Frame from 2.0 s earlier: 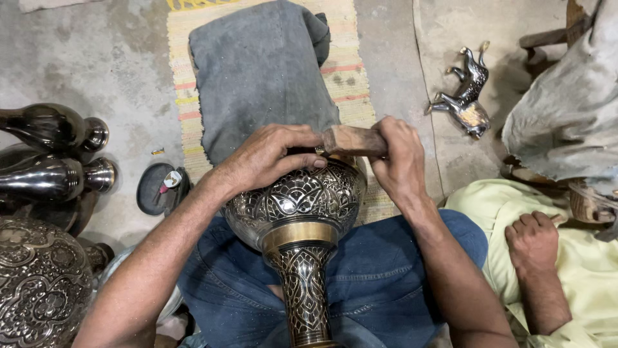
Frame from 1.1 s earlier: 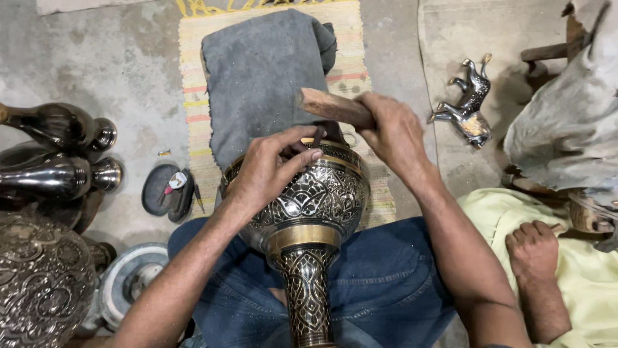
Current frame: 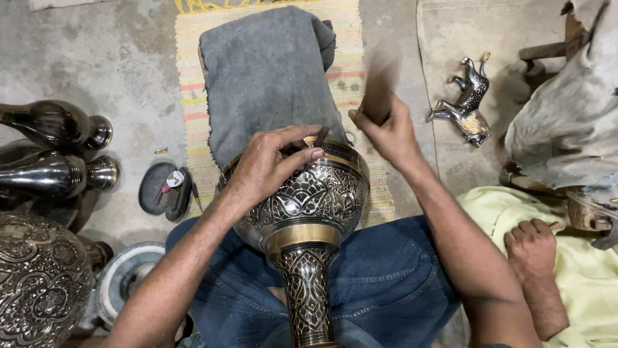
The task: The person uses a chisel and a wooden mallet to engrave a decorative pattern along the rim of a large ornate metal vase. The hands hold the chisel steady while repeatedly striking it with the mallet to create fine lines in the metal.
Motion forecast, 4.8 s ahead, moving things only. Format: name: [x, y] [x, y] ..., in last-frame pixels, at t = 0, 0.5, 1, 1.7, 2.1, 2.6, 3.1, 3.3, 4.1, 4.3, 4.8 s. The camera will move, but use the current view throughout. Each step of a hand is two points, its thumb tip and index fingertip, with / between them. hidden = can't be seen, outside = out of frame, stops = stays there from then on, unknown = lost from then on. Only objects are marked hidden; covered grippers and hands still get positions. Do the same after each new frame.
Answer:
wooden mallet stick: [380, 92] [386, 87] [381, 93] [349, 127] [352, 124] [381, 99] [349, 129] [347, 127] [342, 84] [338, 113] [334, 121]
small metal chisel: [321, 137] [320, 138] [320, 139] [314, 144] [316, 143] [323, 140] [315, 147] [313, 145] [297, 135] [298, 137] [297, 142]
left hand: [320, 155]/[320, 132] [317, 156]/[318, 132] [317, 157]/[320, 134] [319, 158]/[319, 140] [319, 157]/[319, 141] [320, 155]/[324, 133] [316, 159]/[316, 146] [316, 159]/[311, 147] [300, 153]/[294, 130] [300, 153]/[294, 132] [302, 155]/[296, 135]
right hand: [357, 119]/[366, 113] [362, 113]/[370, 112] [357, 122]/[363, 122] [357, 132]/[358, 120] [363, 122]/[362, 118] [358, 116]/[370, 116] [360, 129]/[357, 120] [357, 131]/[356, 121] [351, 98]/[354, 86] [346, 123]/[338, 95] [348, 132]/[340, 112]

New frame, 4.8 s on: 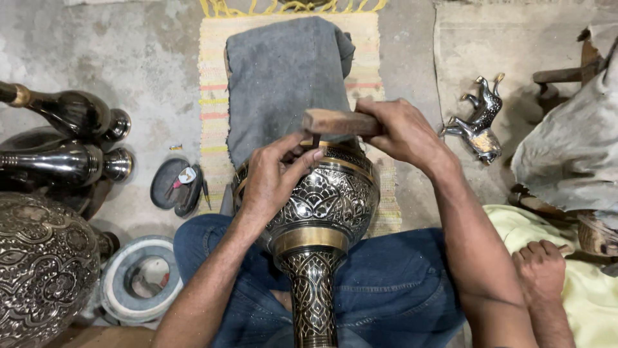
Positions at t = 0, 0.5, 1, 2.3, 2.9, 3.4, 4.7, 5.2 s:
wooden mallet stick: [351, 124] [349, 110] [350, 112] [374, 117] [358, 132] [367, 128] [411, 97] [392, 99]
small metal chisel: [316, 141] [318, 139] [315, 143] [326, 144] stops
left hand: [319, 154]/[314, 135] [320, 154]/[315, 132] [316, 160]/[319, 140] [320, 160]/[326, 138] [322, 162]/[325, 140] [324, 160]/[330, 134] [324, 167]/[324, 143] [323, 164]/[323, 141]
right hand: [364, 136]/[358, 115] [364, 125]/[362, 88] [368, 128]/[370, 114] [381, 124]/[381, 116] [374, 137]/[373, 127] [376, 130]/[380, 120] [376, 123]/[380, 125] [374, 136]/[383, 132]

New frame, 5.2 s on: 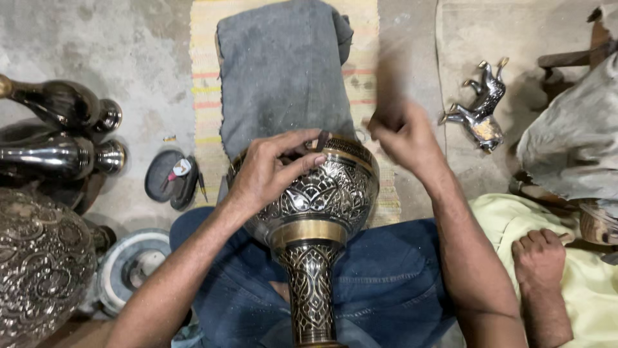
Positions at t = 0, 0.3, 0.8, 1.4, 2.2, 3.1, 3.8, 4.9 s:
wooden mallet stick: [390, 92] [357, 133] [358, 135] [356, 135] [411, 90] [361, 114] [402, 92] [363, 133]
small metal chisel: [322, 142] [320, 149] [321, 150] [320, 150] [324, 142] [302, 143] [316, 147] [319, 149]
left hand: [319, 161]/[319, 137] [322, 163]/[319, 137] [323, 163]/[320, 139] [322, 165]/[321, 141] [317, 163]/[320, 141] [302, 163]/[298, 139] [316, 167]/[316, 140] [321, 167]/[321, 137]
right hand: [371, 131]/[381, 126] [370, 139]/[376, 129] [372, 144]/[373, 129] [371, 137]/[372, 131] [384, 113]/[399, 111] [374, 129]/[379, 113] [373, 121]/[385, 118] [377, 132]/[377, 118]

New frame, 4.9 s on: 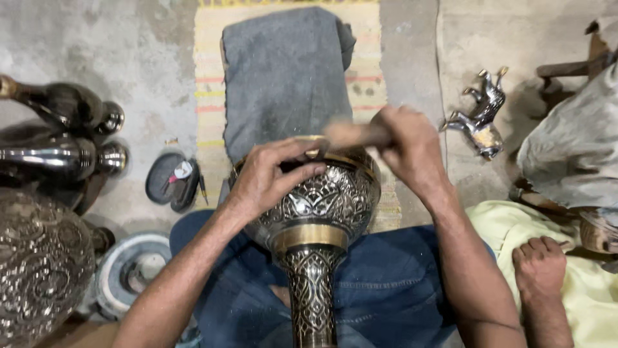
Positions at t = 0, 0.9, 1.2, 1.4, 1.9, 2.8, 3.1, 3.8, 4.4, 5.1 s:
wooden mallet stick: [365, 135] [356, 141] [381, 120] [365, 129] [384, 118] [357, 140] [379, 124] [354, 133] [365, 127] [363, 138]
small metal chisel: [322, 152] [320, 160] [325, 152] [325, 155] [324, 151] [320, 159] [315, 147] [316, 149] [313, 146] [308, 154]
left hand: [324, 169]/[323, 140] [319, 171]/[321, 151] [319, 169]/[322, 145] [320, 169]/[324, 142] [319, 171]/[323, 145] [318, 170]/[319, 151] [312, 167]/[311, 142] [316, 167]/[317, 140] [312, 166]/[314, 142] [310, 172]/[310, 143]
right hand: [379, 135]/[379, 121] [374, 145]/[372, 128] [385, 133]/[378, 117] [382, 136]/[383, 121] [368, 137]/[379, 130] [376, 144]/[376, 131] [387, 125]/[383, 104] [374, 145]/[374, 134] [382, 134]/[383, 118] [372, 133]/[374, 127]

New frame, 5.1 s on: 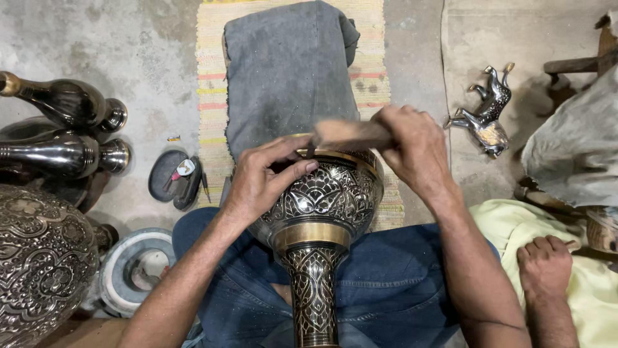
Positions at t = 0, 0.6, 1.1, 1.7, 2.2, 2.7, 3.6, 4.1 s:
wooden mallet stick: [367, 135] [357, 137] [353, 103] [347, 127] [343, 97] [337, 122] [342, 132] [343, 130]
small metal chisel: [311, 151] [311, 153] [295, 149] [295, 158] [296, 151] [300, 161] [298, 167] [299, 166]
left hand: [312, 168]/[313, 140] [309, 167]/[307, 144] [300, 169]/[295, 145] [301, 167]/[287, 165] [299, 169]/[294, 146] [303, 176]/[293, 157] [305, 177]/[295, 166] [303, 177]/[297, 159]
right hand: [376, 130]/[378, 124] [374, 152]/[374, 131] [360, 118]/[348, 88] [363, 135]/[349, 116] [344, 125]/[344, 99] [351, 126]/[339, 105] [362, 140]/[344, 110] [360, 133]/[347, 114]

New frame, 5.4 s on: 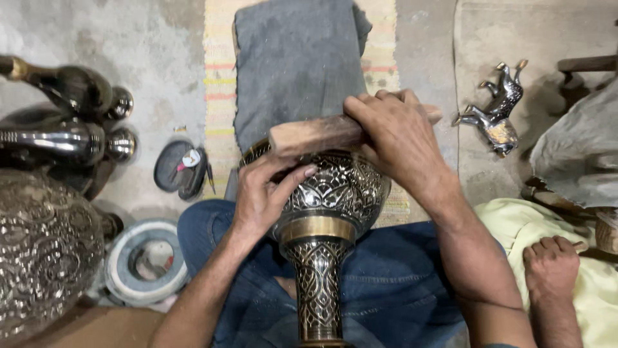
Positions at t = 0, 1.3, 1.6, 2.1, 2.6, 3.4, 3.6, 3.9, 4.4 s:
wooden mallet stick: [350, 129] [351, 132] [345, 109] [347, 133] [339, 134] [352, 136] [356, 84] [351, 96] [359, 93]
small metal chisel: [304, 160] [303, 164] [307, 157] [301, 162] [304, 162] [303, 164] [249, 143] [280, 135] [329, 121]
left hand: [309, 171]/[304, 159] [305, 173]/[305, 157] [303, 174]/[302, 152] [304, 172]/[307, 155] [305, 172]/[304, 152] [302, 174]/[305, 159] [266, 153]/[261, 132] [293, 146]/[287, 118] [332, 138]/[327, 114]
right hand: [362, 139]/[353, 107] [358, 142]/[351, 114] [346, 138]/[344, 114] [359, 145]/[351, 119] [364, 140]/[354, 122] [364, 145]/[353, 115] [363, 119]/[371, 96] [365, 121]/[369, 93] [375, 114]/[374, 87]

